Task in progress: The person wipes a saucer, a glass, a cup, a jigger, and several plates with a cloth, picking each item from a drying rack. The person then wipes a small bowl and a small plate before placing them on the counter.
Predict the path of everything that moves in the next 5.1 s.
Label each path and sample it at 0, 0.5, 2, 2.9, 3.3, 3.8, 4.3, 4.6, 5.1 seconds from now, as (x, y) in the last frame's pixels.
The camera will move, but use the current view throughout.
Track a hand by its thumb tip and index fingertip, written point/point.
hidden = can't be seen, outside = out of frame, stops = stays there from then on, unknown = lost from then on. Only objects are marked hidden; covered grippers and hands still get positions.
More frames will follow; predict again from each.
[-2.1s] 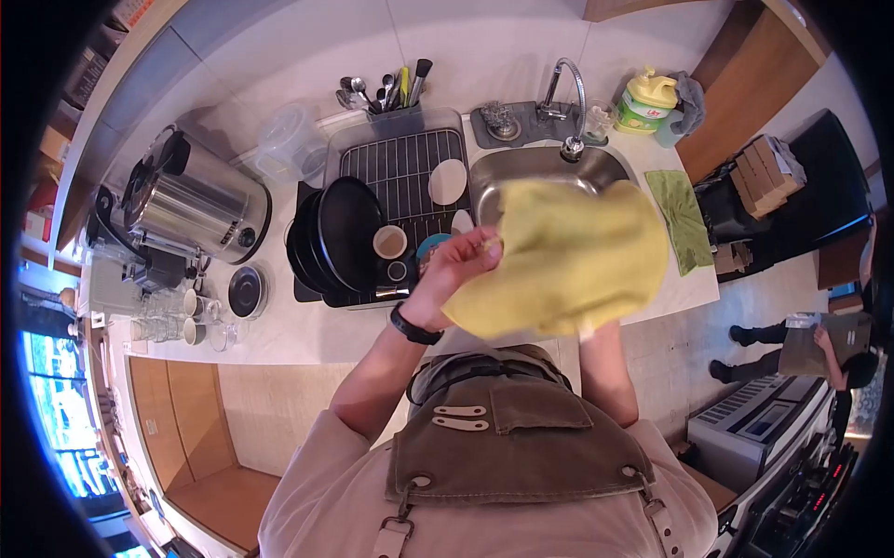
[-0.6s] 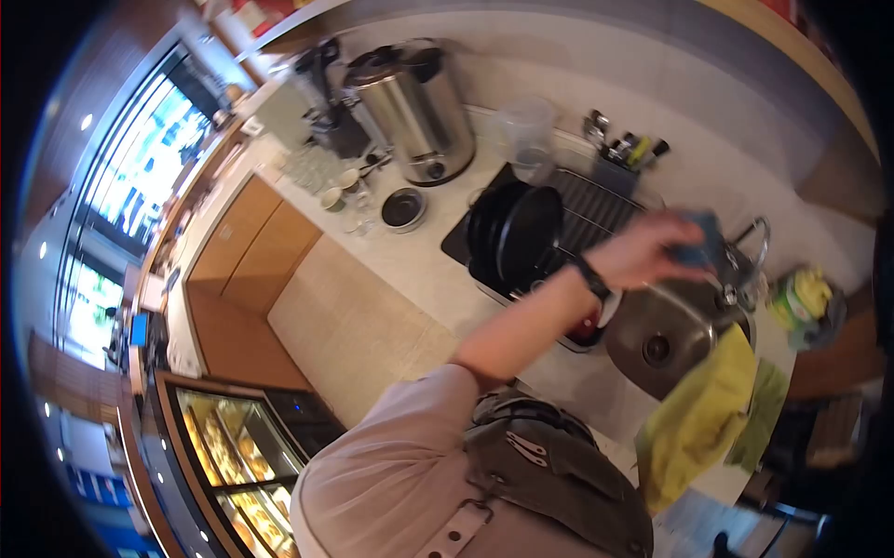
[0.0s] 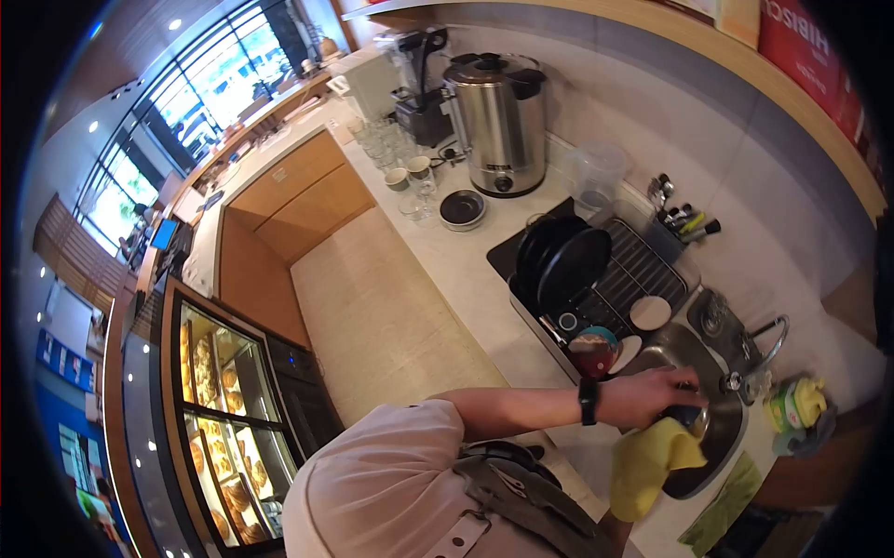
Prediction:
yellow cloth: (651, 463) (525, 394) (321, 228) (309, 167) (317, 164) (338, 177) (348, 194) (372, 204) (414, 262)
small blue cup with white inside: (683, 410) (506, 338) (340, 209) (339, 177) (346, 171) (364, 189) (373, 213) (388, 236) (405, 283)
left hand: (665, 420)/(704, 405) (468, 335)/(463, 287) (316, 224)/(312, 212) (311, 136)/(322, 140) (321, 140)/(333, 135) (344, 155)/(353, 154) (364, 174)/(383, 179) (376, 222)/(384, 220) (380, 256)/(407, 260)
right hand: (629, 449)/(668, 432) (516, 369)/(539, 336) (328, 204)/(322, 203) (319, 176)/(320, 167) (325, 171)/(327, 161) (344, 182)/(349, 170) (357, 207)/(359, 198) (365, 229)/(370, 216) (385, 292)/(388, 273)

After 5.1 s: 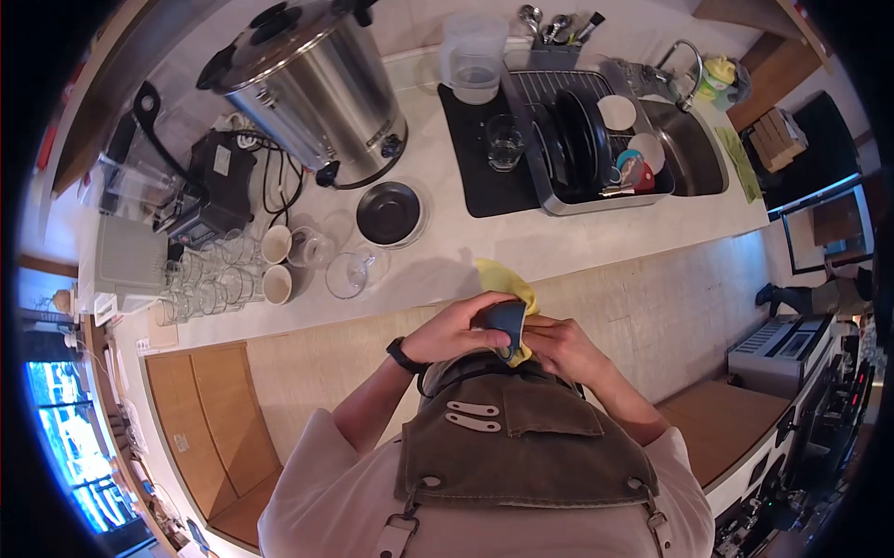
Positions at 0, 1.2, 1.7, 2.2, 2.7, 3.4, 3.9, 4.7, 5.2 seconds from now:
yellow cloth: (511, 296) (650, 257) (705, 253) (745, 227) (725, 239) (723, 242) (738, 196) (724, 191) (714, 206)
small blue cup with white inside: (501, 325) (451, 223) stops
small blue cup with white inside: hidden (614, 175) (614, 175) (614, 175) (641, 153) (682, 119) (753, 180) (741, 186) (727, 193)
left hand: (509, 340)/(518, 303) (469, 248)/(436, 216) (688, 257)/(689, 228) (729, 188)/(726, 181) (634, 174)/(615, 155) (686, 133)/(674, 110) (745, 198)/(761, 181) (723, 211)/(716, 185) (717, 211)/(705, 187)
right hand: (541, 351)/(519, 338) (667, 277)/(665, 267) (736, 251)/(722, 246) (758, 232)/(754, 228) (719, 225)/(711, 213) (714, 233)/(717, 215) (751, 203)/(747, 187) (737, 207)/(744, 192) (741, 208)/(732, 194)

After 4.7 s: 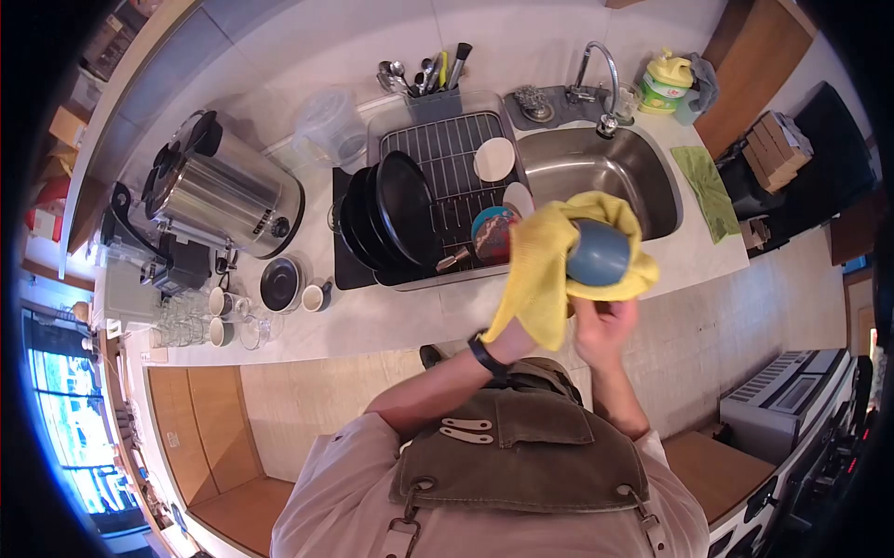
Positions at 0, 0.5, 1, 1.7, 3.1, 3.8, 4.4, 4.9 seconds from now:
yellow cloth: (559, 265) (506, 298) (359, 407) (282, 428) (279, 387) (258, 386) (265, 394) (311, 411)
small blue cup with white inside: (598, 252) (542, 274) (385, 401) (300, 440) (297, 389) (275, 391) (270, 416) (298, 403)
left hand: (564, 292)/(560, 253) (517, 303)/(513, 265) (350, 441)/(345, 395) (280, 445)/(268, 413) (262, 382)/(273, 369) (260, 384)/(256, 368) (242, 426)/(258, 403) (301, 422)/(286, 390)
right hand: (572, 291)/(592, 264) (557, 299)/(552, 273) (384, 416)/(379, 400) (312, 461)/(304, 437) (301, 403)/(301, 396) (274, 416)/(277, 399) (288, 434)/(286, 428) (314, 408)/(317, 414)

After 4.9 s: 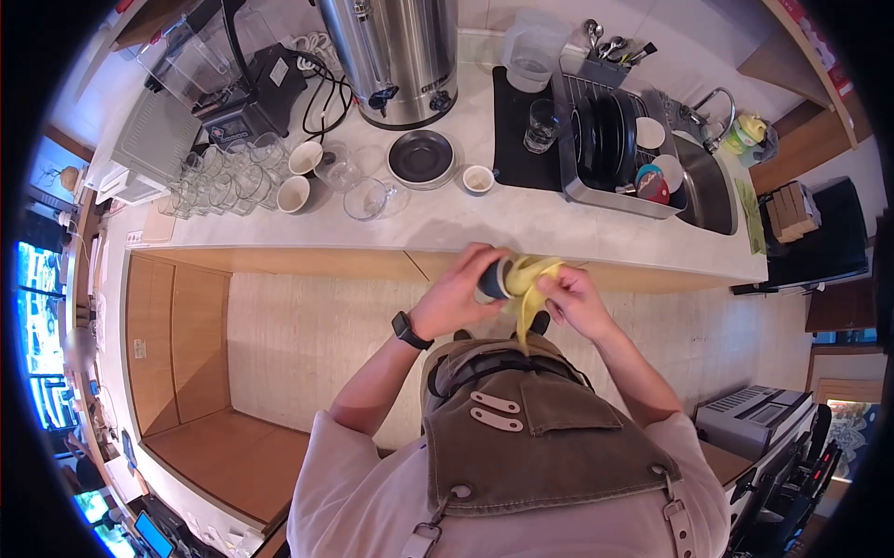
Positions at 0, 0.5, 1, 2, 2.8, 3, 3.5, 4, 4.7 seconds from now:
yellow cloth: (528, 286) (618, 282) (641, 270) (748, 232) (760, 244) (761, 243) (751, 240) (710, 220) (726, 206)
small blue cup with white inside: (496, 278) (461, 211) stops
steel jigger: (626, 188) (626, 188) (626, 188) hidden (748, 182) (758, 187) (743, 194) (690, 163) (697, 175)
left hand: (500, 303)/(505, 253) (469, 227)/(458, 194) (569, 256)/(558, 217) (639, 185)/(638, 181) (749, 188)/(750, 177) (757, 193)/(760, 181) (741, 199)/(747, 185) (692, 173)/(689, 153) (663, 133)/(665, 125)
right hand: (542, 280)/(535, 290) (659, 292)/(647, 279) (654, 286)/(656, 266) (741, 228)/(746, 215) (759, 230)/(764, 227) (759, 231)/(764, 227) (736, 210)/(742, 198) (691, 213)/(696, 178) (719, 165)/(693, 142)

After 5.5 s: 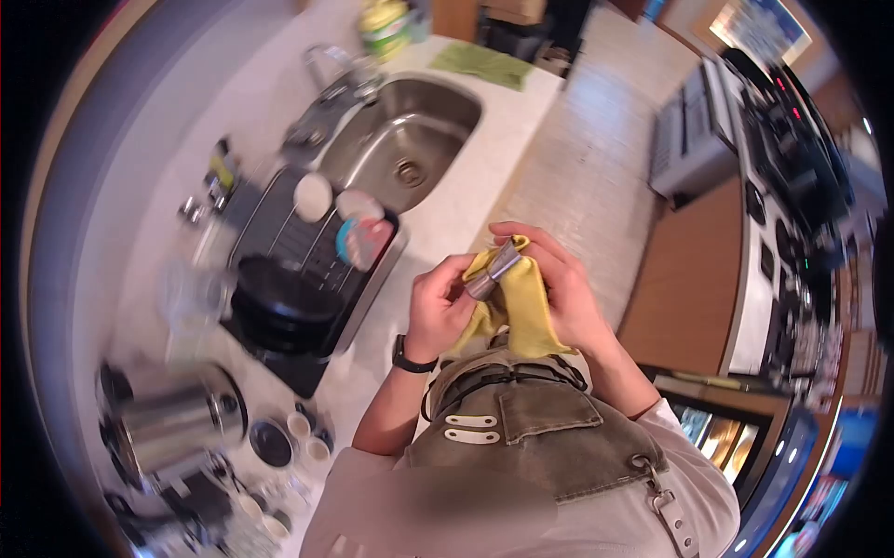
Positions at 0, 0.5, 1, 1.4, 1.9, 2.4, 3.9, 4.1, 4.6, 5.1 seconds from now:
yellow cloth: (517, 304) (671, 267) (739, 252) (753, 197) (777, 229) (779, 278) (743, 259) (714, 214) (605, 124) (523, 162)
steel jigger: (493, 272) (667, 237) (729, 206) (757, 191) (778, 225) (791, 279) hidden hidden hidden hidden
left hand: (482, 278)/(483, 263) (659, 234)/(667, 229) (733, 233)/(746, 235) (753, 187)/(763, 192) (776, 221)/(784, 229) (773, 266)/(772, 276) (754, 261)/(744, 269) (732, 254)/(723, 257) (564, 184)/(542, 193) (257, 275)/(242, 280)
right hand: (509, 279)/(504, 259) (691, 236)/(688, 231) (750, 240)/(750, 240) (762, 195)/(761, 197) (784, 232)/(783, 233) (791, 285)/(792, 285) (740, 252)/(740, 276) (692, 170)/(697, 195) (596, 97)/(575, 109) (491, 154)/(454, 173)

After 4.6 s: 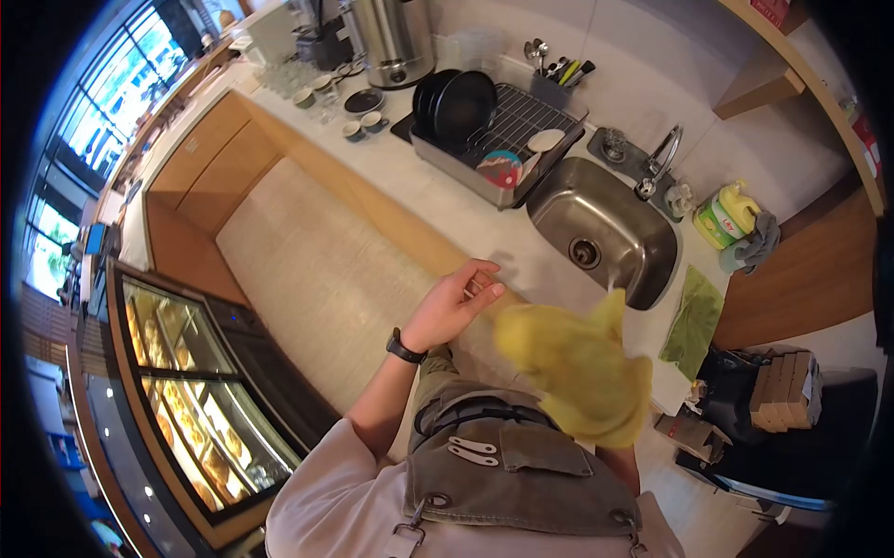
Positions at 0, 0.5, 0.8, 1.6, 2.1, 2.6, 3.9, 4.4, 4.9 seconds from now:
yellow cloth: (577, 367) (522, 241) (544, 226) (653, 173) (640, 153) (567, 134) (421, 91) (248, 64) (230, 113)
black plate: (465, 109) (465, 102) (467, 107) (521, 57) (556, 103) (554, 88) (335, 39) (244, 126) (201, 122)
left hand: (500, 290)/(497, 271) (464, 75)/(462, 67) (466, 75)/(465, 68) (485, 31)/(488, 22) (526, 81)/(523, 72) (526, 69)/(524, 57) (249, 70)/(269, 60) (191, 154)/(205, 142) (166, 139)/(176, 133)
right hand: (615, 359)/(595, 324) (531, 212)/(520, 192) (547, 205)/(543, 188) (658, 140)/(678, 133) (558, 127)/(585, 96) (548, 148)/(559, 107) (434, 65)/(440, 57) (243, 140)/(239, 143) (210, 119)/(211, 113)

